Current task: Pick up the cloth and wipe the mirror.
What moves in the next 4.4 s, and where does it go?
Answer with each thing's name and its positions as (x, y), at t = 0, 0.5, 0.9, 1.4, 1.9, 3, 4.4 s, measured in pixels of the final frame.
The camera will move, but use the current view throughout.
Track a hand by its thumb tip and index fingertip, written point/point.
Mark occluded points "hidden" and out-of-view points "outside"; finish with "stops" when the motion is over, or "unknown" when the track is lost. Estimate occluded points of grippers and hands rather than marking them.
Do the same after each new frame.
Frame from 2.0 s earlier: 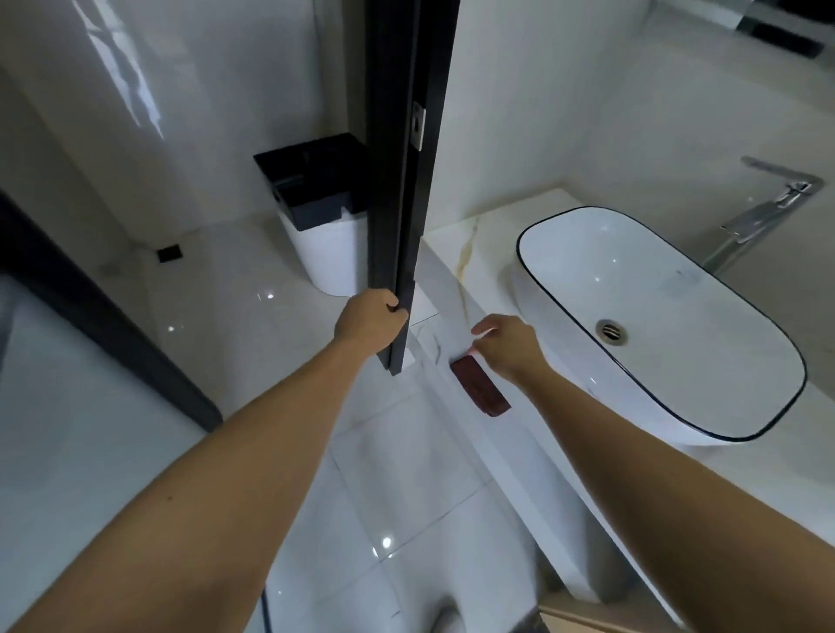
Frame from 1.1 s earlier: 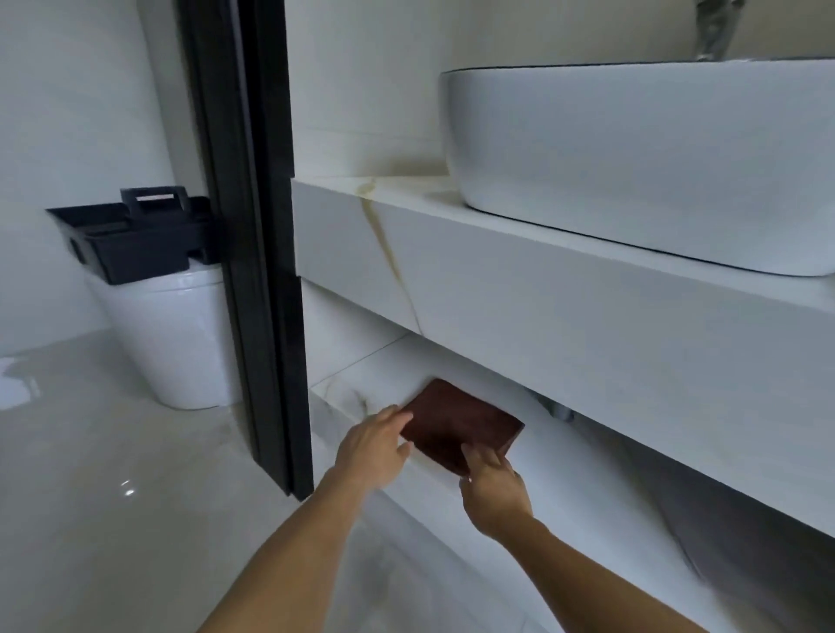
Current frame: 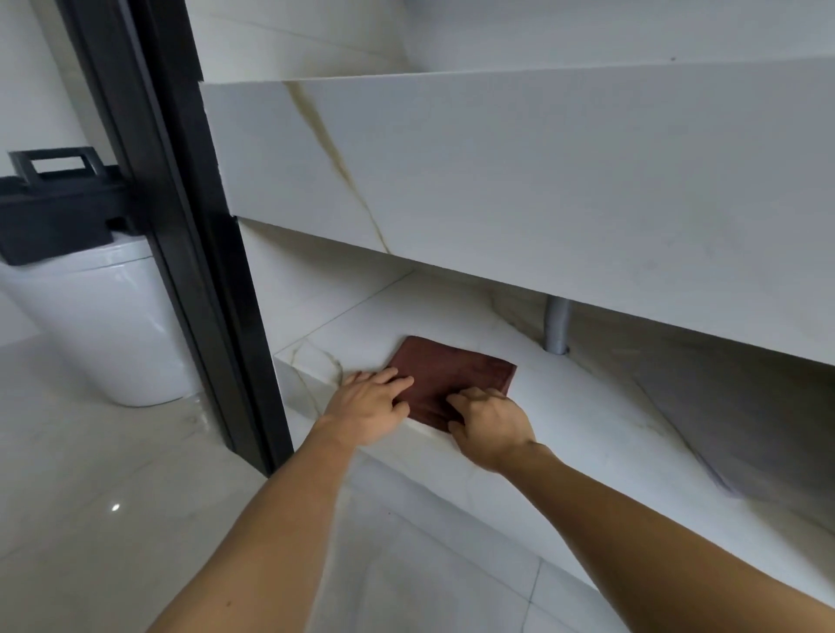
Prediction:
brown folded cloth: (450, 381) (446, 401) (437, 403) (291, 314) hidden outside outside
left hand: (405, 400)/(413, 372) (363, 441)/(386, 428) (378, 457)/(395, 429) (208, 273)/(224, 258) unknown
right hand: (450, 422)/(447, 398) (478, 429)/(470, 435) (450, 427)/(452, 423) (350, 253)/(346, 251) unknown

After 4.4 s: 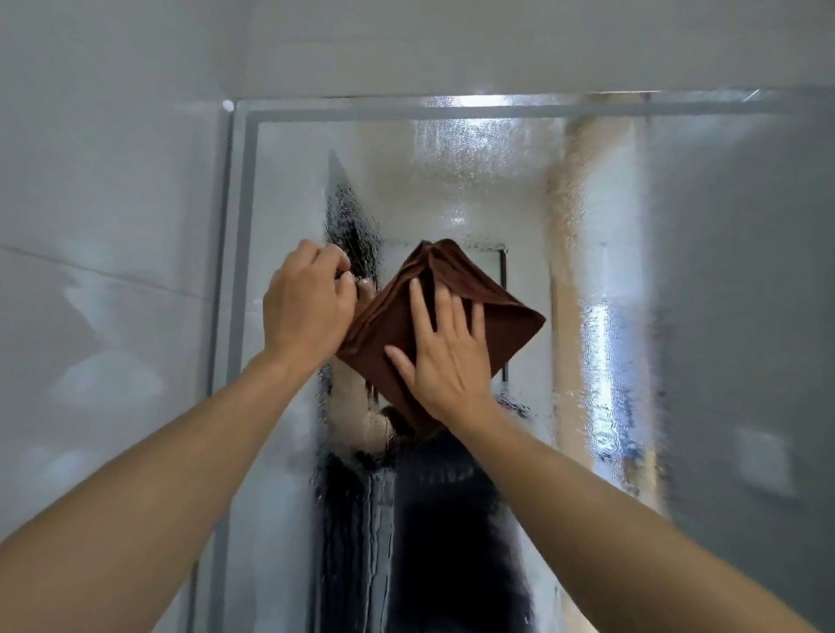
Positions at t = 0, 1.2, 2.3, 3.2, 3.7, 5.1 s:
brown folded cloth: (438, 335) (520, 194) (361, 243) (297, 201) (294, 138) (306, 513)
left hand: (344, 272)/(344, 270) (339, 234)/(334, 229) (322, 225)/(315, 217) (228, 196)/(226, 197) (202, 137)/(203, 137) (164, 533)/(174, 484)
right hand: (392, 342)/(423, 282) (467, 188)/(476, 137) (305, 256)/(296, 206) (234, 214)/(232, 167) (224, 136)/(240, 93) (257, 565)/(242, 481)

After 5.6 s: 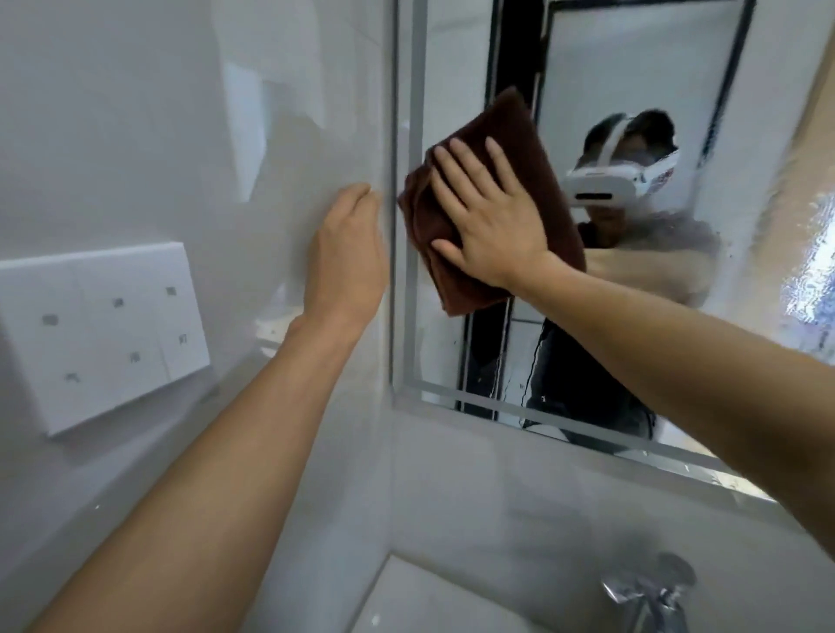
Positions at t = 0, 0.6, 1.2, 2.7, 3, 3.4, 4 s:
brown folded cloth: (488, 209) (511, 300) (547, 395) outside outside outside outside
left hand: (364, 227)/(371, 195) (389, 256)/(389, 227) (426, 293)/(419, 286) outside outside outside unknown
right hand: (438, 238)/(444, 161) (471, 335)/(450, 271) (510, 425)/(487, 365) outside outside unknown

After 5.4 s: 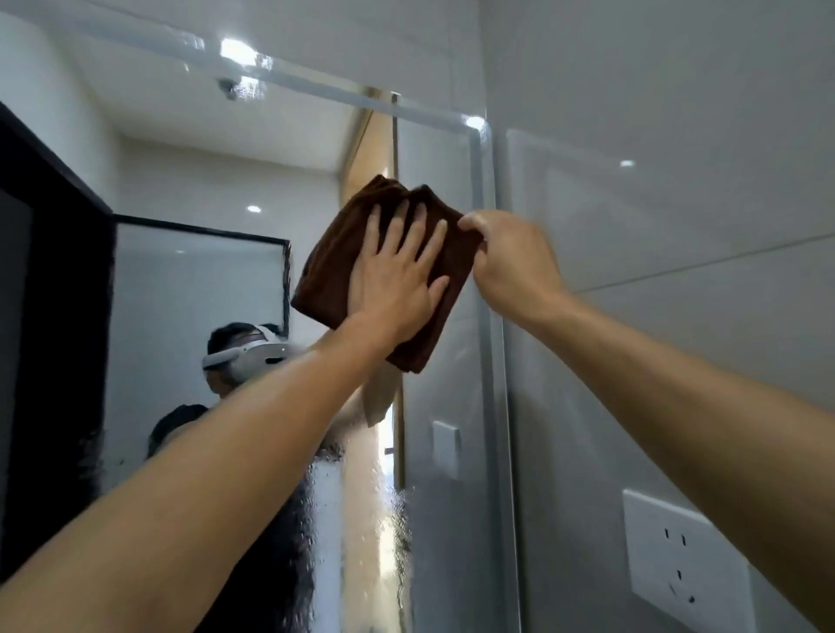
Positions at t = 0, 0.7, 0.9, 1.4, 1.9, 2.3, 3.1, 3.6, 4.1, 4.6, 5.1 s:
brown folded cloth: (388, 271) (272, 266) (339, 496) (174, 309) (189, 615) (45, 431) outside outside (400, 438) outside (395, 387)
left hand: (448, 275)/(440, 219) (331, 275)/(315, 214) (379, 516)/(389, 449) (240, 319)/(234, 251) outside/(266, 594) (141, 443)/(129, 361) outside outside (454, 450)/(451, 399) outside (444, 403)/(443, 345)
right hand: (488, 241)/(462, 221) (398, 240)/(396, 217) (392, 295)/(391, 269) (362, 320)/(366, 280) (385, 373)/(390, 325) (320, 393)/(330, 338) (247, 457)/(252, 398) (399, 465)/(379, 409) (427, 400)/(423, 351) (531, 434)/(493, 382) (539, 432)/(516, 396)

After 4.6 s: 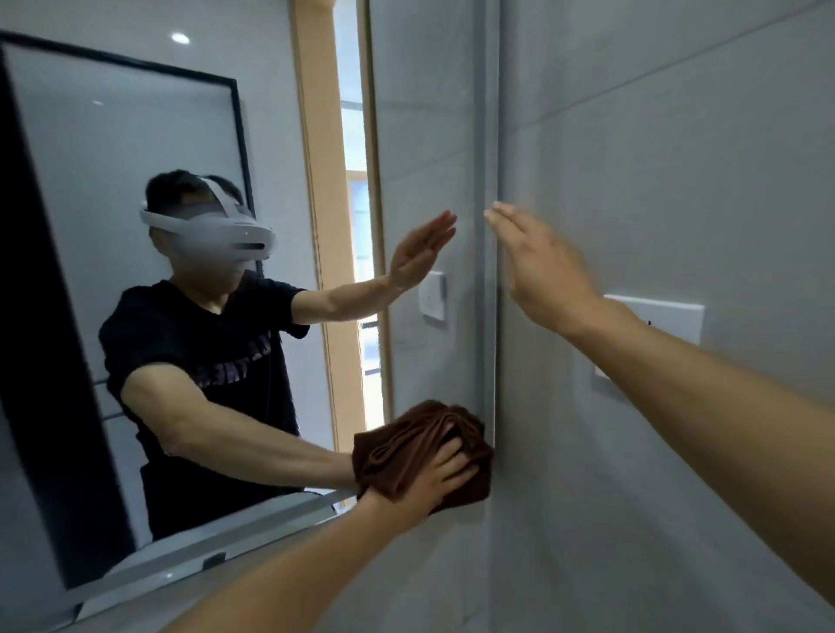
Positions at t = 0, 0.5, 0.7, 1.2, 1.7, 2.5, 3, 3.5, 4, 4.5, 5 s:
brown folded cloth: (424, 457) (391, 211) (402, 227) (441, 269) (441, 182) outside (374, 5) outside outside outside outside
left hand: (427, 492)/(442, 468) (441, 225)/(440, 164) (439, 247)/(450, 198) (455, 304)/(476, 268) (486, 194)/(497, 139) outside outside outside outside outside outside
right hand: (526, 250)/(492, 202) (534, 250)/(512, 220) (501, 304)/(491, 272) (484, 378)/(488, 326) (499, 374)/(500, 323) (332, 4)/outside outside outside outside outside outside

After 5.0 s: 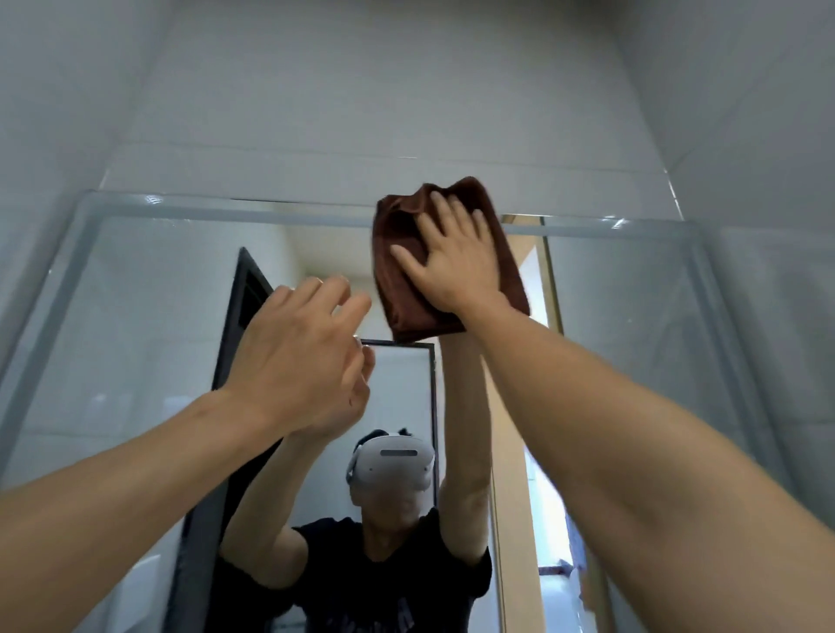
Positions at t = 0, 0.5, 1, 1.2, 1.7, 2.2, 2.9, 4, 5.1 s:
brown folded cloth: (446, 261) (682, 295) (611, 280) (491, 263) (227, 242) (141, 267) (126, 305) (206, 459) (181, 624)
left hand: (347, 348)/(346, 328) (481, 351)/(471, 336) (417, 359)/(409, 340) (326, 357)/(324, 342) (11, 316)/(38, 303) outside outside outside outside
right hand: (398, 247)/(418, 209) (652, 269)/(669, 250) (573, 256)/(597, 233) (441, 245)/(461, 218) (148, 229)/(184, 202) (44, 264)/(69, 227) (8, 318)/(45, 269) (103, 504)/(145, 420) outside/(83, 591)

